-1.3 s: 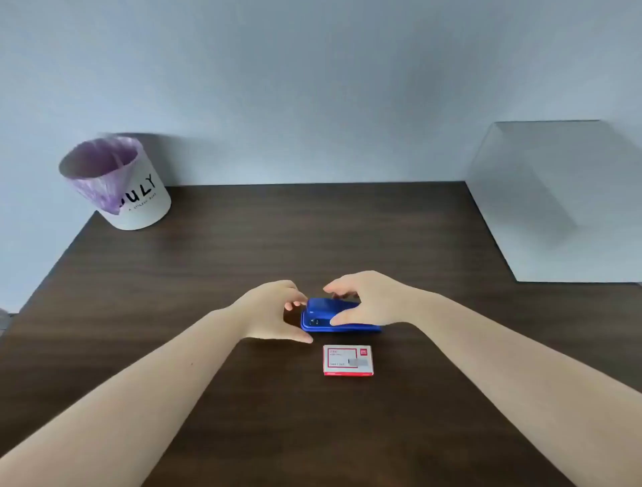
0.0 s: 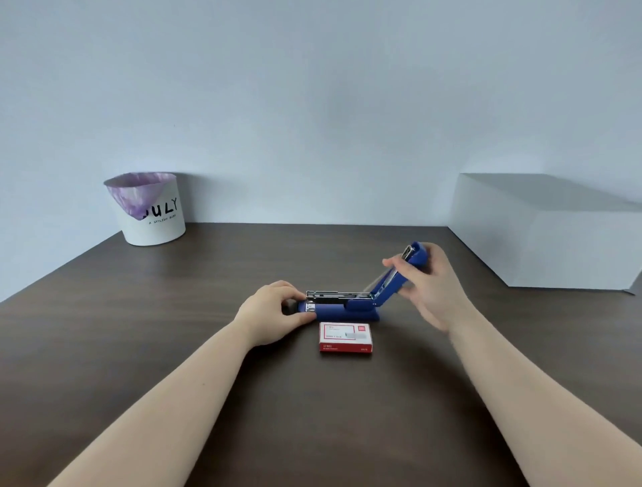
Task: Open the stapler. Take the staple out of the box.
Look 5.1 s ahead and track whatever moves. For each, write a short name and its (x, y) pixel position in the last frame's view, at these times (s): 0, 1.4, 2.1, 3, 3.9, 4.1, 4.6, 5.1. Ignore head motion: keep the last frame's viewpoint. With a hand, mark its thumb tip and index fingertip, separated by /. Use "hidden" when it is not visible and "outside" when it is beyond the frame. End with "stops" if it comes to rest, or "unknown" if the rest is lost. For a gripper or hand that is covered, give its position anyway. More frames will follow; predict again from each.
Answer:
red and white staple box: (345, 337) (355, 288) (350, 284) (346, 286) (335, 295) (328, 289) (321, 293) (324, 304)
left hand: (315, 313)/(308, 301) (358, 303)/(350, 278) (348, 294)/(340, 271) (342, 297)/(339, 274) (335, 306)/(331, 283) (327, 300)/(325, 276) (317, 298)/(314, 277) (318, 313)/(315, 289)
right hand: (393, 262)/(401, 253) (382, 265)/(374, 271) (373, 276)/(357, 267) (371, 280)/(353, 274) (358, 296)/(352, 287) (365, 291)/(359, 281) (368, 290)/(359, 288) (347, 323)/(347, 320)

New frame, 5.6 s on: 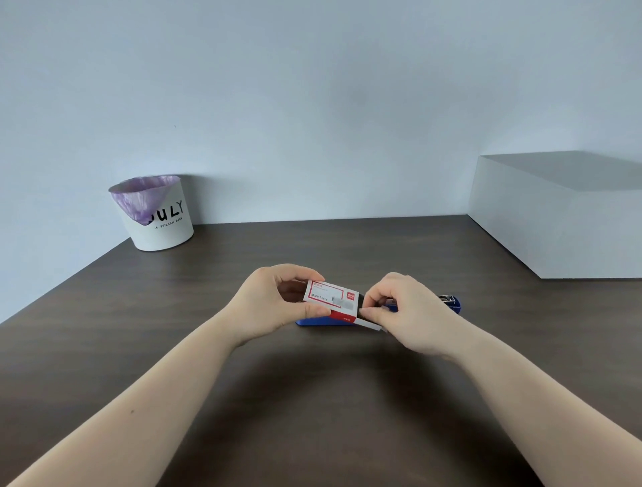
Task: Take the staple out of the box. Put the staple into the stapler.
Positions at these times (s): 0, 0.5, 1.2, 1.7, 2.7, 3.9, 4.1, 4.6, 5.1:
red and white staple box: (334, 301) (315, 283) (316, 287) (315, 294) (322, 305) (343, 350) stops
small metal staple strip: hidden hidden hidden hidden (361, 298) hidden hidden (370, 263) hidden
left hand: (324, 313)/(323, 284) (308, 291)/(302, 275) (309, 297)/(307, 280) (311, 308)/(304, 288) (313, 319)/(310, 295) (330, 350)/(328, 323) (301, 296)/(304, 314) (286, 269)/(295, 290) (309, 296)/(313, 293)
right hand: (359, 307)/(363, 317) (394, 297)/(376, 272) (367, 275)/(359, 262) (367, 277)/(360, 275) (351, 304)/(342, 282) (374, 289)/(363, 283) (375, 295)/(364, 280) (362, 274)/(348, 265) (347, 274)/(334, 259)

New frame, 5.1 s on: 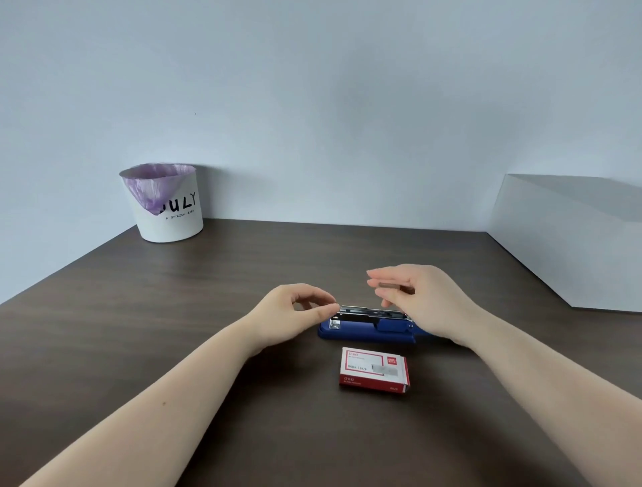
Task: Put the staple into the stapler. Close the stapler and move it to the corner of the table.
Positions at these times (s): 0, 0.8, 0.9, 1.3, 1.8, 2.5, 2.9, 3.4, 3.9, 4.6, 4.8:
blue stapler: (366, 325) (361, 326) (361, 326) (366, 325) (364, 326) (370, 327) (371, 326) (371, 323) (368, 321) (460, 263) (471, 251)
small metal staple strip: hidden hidden hidden (386, 312) (354, 309) (359, 310) (359, 310) hidden hidden hidden hidden
left hand: (336, 307)/(339, 303) (339, 335)/(337, 312) (339, 335)/(337, 312) (338, 336)/(336, 313) (338, 338)/(338, 313) (337, 337)/(339, 315) (336, 333)/(335, 313) (335, 333)/(333, 312) (313, 302)/(317, 297) (388, 253)/(379, 263) (407, 252)/(399, 261)
right hand: (379, 286)/(365, 269) (366, 316)/(351, 296) (366, 316)/(352, 298) (385, 301)/(383, 306) (369, 310)/(364, 317) (378, 323)/(371, 295) (448, 336)/(448, 318) (359, 302)/(344, 254) (376, 318)/(372, 305) (468, 260)/(475, 265) (478, 250)/(483, 255)

